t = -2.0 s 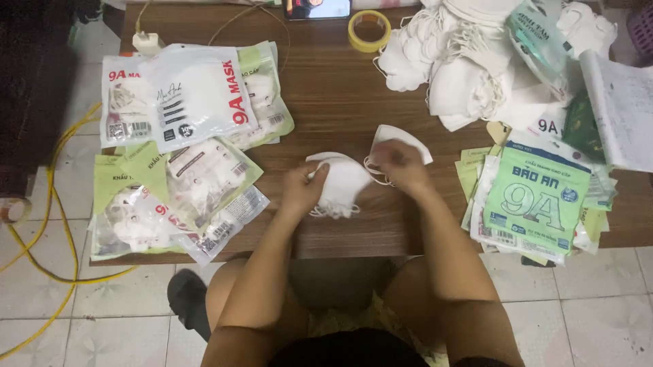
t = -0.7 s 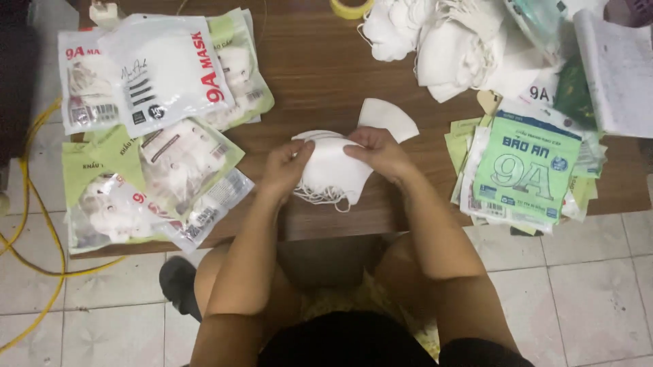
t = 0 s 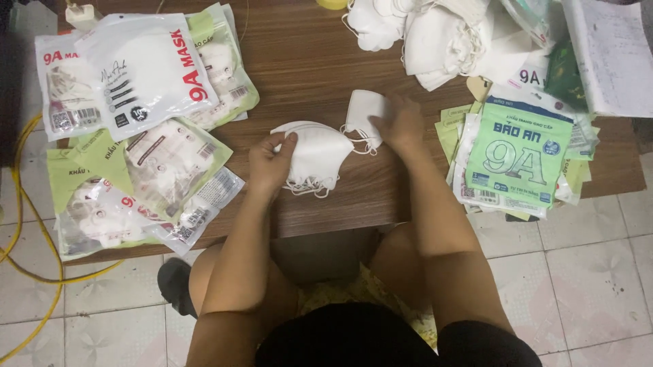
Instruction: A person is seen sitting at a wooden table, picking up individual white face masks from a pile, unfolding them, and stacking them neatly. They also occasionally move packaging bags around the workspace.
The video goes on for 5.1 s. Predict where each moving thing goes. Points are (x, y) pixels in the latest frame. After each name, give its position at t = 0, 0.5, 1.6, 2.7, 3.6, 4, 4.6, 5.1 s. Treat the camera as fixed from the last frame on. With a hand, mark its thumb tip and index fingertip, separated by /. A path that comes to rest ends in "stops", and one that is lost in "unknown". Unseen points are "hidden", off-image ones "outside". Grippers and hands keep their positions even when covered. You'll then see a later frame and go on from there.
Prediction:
stack of white face masks: (315, 155) (315, 155) (314, 159) (320, 158) (317, 159) (315, 154) (324, 157) (300, 136)
white folded face mask: (368, 115) (367, 116) (327, 161) (321, 157) hidden hidden hidden hidden
white folded face mask: hidden hidden (373, 113) (363, 117) (321, 154) (317, 151) hidden hidden
left hand: (290, 135)/(294, 137) (291, 133)/(295, 136) (301, 138)/(307, 138) (300, 138)/(305, 138) (301, 135)/(303, 137) (294, 134)/(297, 134) (310, 150)/(321, 144) (285, 137)/(293, 125)
right hand: (372, 117)/(386, 96) (370, 118)/(384, 95) (330, 145)/(335, 139) (378, 119)/(383, 107) (322, 155)/(324, 129) (329, 141)/(342, 108) (327, 146)/(332, 125) (439, 87)/(420, 41)

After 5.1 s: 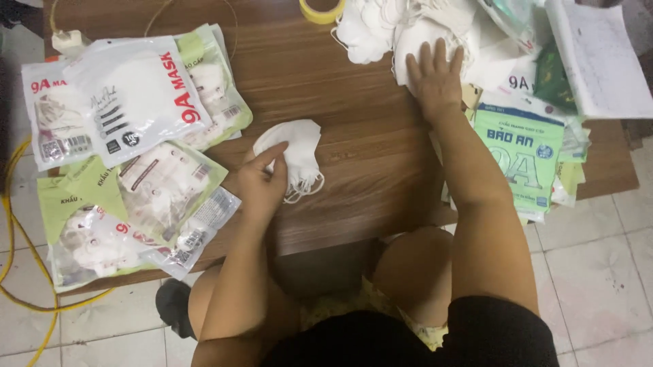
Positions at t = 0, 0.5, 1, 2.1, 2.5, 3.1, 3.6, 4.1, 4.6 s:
stack of white face masks: (293, 155) (285, 150) (269, 152) (283, 151) (284, 152) (287, 154) (288, 152) (288, 152) (279, 152)
bundle of white face masks: (428, 56) (389, 90) (362, 127) (376, 105) (376, 107) (378, 104) (406, 86) (396, 102) (395, 105)
white folded face mask: hidden hidden hidden hidden hidden hidden (346, 108) (346, 108) (338, 119)
left hand: (278, 157)/(286, 145) (274, 152)/(277, 139) (264, 152)/(261, 139) (270, 146)/(270, 138) (271, 148)/(270, 139) (273, 148)/(273, 139) stops
right hand: (429, 97)/(408, 54) (372, 105)/(374, 75) (353, 120)/(367, 93) (349, 146)/(360, 95) (362, 118)/(369, 85) (364, 125)/(369, 84) (405, 83)/(430, 67) (390, 101)/(391, 89) (341, 129)/(338, 117)

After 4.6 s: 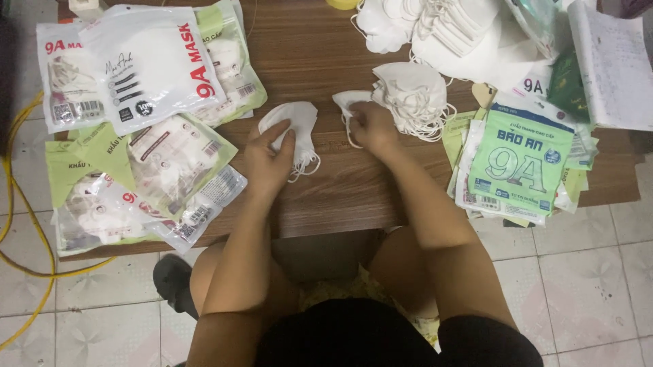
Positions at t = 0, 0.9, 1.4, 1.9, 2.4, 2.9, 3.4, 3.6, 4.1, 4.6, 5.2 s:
stack of white face masks: (293, 135) (323, 158) (326, 155) (326, 156) (326, 156) (319, 154) (309, 152) (308, 148) (311, 147) (328, 157) (317, 158)
white folded face mask: (353, 107) (325, 154) (328, 153) (327, 153) (326, 153) (322, 150) hidden hidden hidden hidden hidden
white folded face mask: hidden hidden hidden (412, 84) (407, 94) (409, 90) (334, 116) (324, 124) (322, 132) (331, 148) hidden
white folded face mask: hidden hidden hidden hidden hidden hidden hidden hidden hidden (411, 88) (280, 121)
left hand: (291, 132)/(289, 122) (312, 139)/(317, 140) (311, 142)/(313, 144) (311, 139)/(313, 140) (306, 137)/(309, 139) (300, 137)/(305, 140) (296, 122)/(301, 130) (291, 121)/(302, 128) (297, 123)/(303, 130) (310, 135)/(307, 132) (247, 116)/(261, 114)
right hand: (354, 118)/(351, 106) (324, 137)/(324, 119) (362, 104)/(361, 99) (410, 104)/(410, 99) (402, 110)/(402, 104) (390, 113)/(399, 97) (353, 117)/(361, 109) (341, 124)/(344, 111) (330, 131)/(333, 123) (384, 107)/(383, 101) (319, 162)/(327, 120)

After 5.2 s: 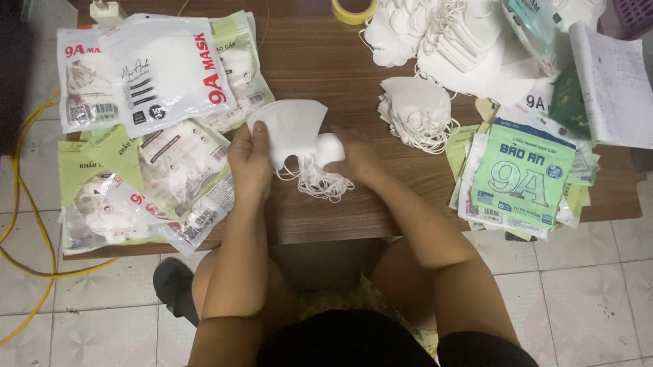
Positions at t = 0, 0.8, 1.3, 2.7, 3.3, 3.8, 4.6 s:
stack of white face masks: (326, 163) (383, 120) (372, 122) (352, 145) (351, 139) (351, 139) (351, 146)
white folded face mask: (289, 127) (301, 141) (304, 147) (304, 147) (291, 140) (311, 155) (296, 144)
white folded face mask: hidden hidden (353, 145) (309, 150) hidden hidden hidden
white folded face mask: hidden hidden hidden hidden (350, 138) (332, 167) (299, 144)
left hand: (257, 122)/(271, 120) (277, 131)/(286, 133) (281, 134)/(290, 133) (283, 134)/(290, 132) (279, 135)/(284, 135) (303, 140)/(310, 138) (275, 131)/(280, 122)
right hand: (324, 169)/(333, 129) (393, 121)/(400, 90) (352, 145)/(360, 130) (351, 139)/(365, 112) (359, 123)/(361, 116) (331, 146)/(335, 141) (352, 150)/(370, 119)

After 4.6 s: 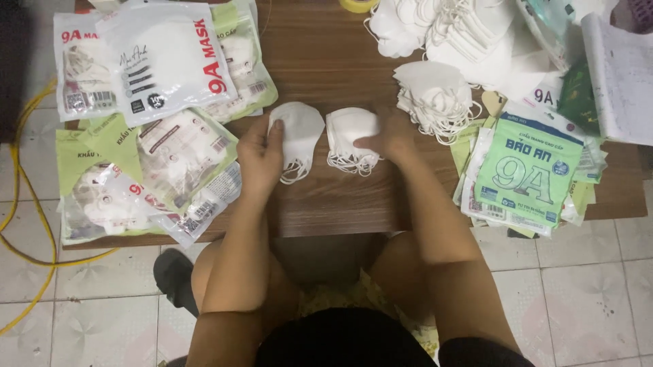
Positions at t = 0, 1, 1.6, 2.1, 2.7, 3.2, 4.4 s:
stack of white face masks: (353, 138) (387, 105) (382, 101) stops
white folded face mask: (297, 135) (310, 142) (308, 141) (308, 141) (312, 141) (315, 146) (312, 135)
white folded face mask: hidden hidden hidden (426, 82) (329, 139) (325, 146) (315, 134)
left hand: (276, 120)/(281, 112) (292, 124)/(296, 119) (288, 122)/(294, 118) (293, 124)/(296, 118) (296, 121)/(300, 118) (305, 125)/(309, 123) (296, 135)/(305, 122)
right hand: (354, 142)/(373, 111) (413, 108)/(419, 86) (415, 101)/(417, 79) (413, 96)/(416, 94) (343, 124)/(348, 122) (325, 135)/(341, 99) (406, 101)/(413, 89)

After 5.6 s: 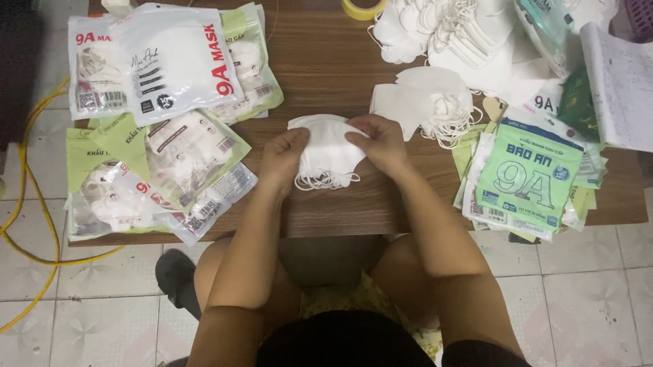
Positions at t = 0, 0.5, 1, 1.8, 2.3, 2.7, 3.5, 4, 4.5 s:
white folded face mask: (316, 146) (311, 138) (318, 150) (320, 148) (318, 146) (321, 147) (306, 137) (322, 146) (323, 146)
white folded face mask: (332, 146) (332, 147) (340, 158) (332, 149) (332, 148) (333, 148) hidden hidden hidden
white folded face mask: hidden hidden hidden hidden (397, 112) (402, 105) (352, 142) (338, 153) (334, 150)
right hand: (345, 132)/(350, 119) (356, 130)/(357, 125) (353, 135)/(356, 131) (401, 116)/(416, 86) (414, 111)/(416, 97) (428, 99)/(428, 89) (368, 120)/(369, 113) (347, 132)/(348, 128) (406, 115)/(425, 84)

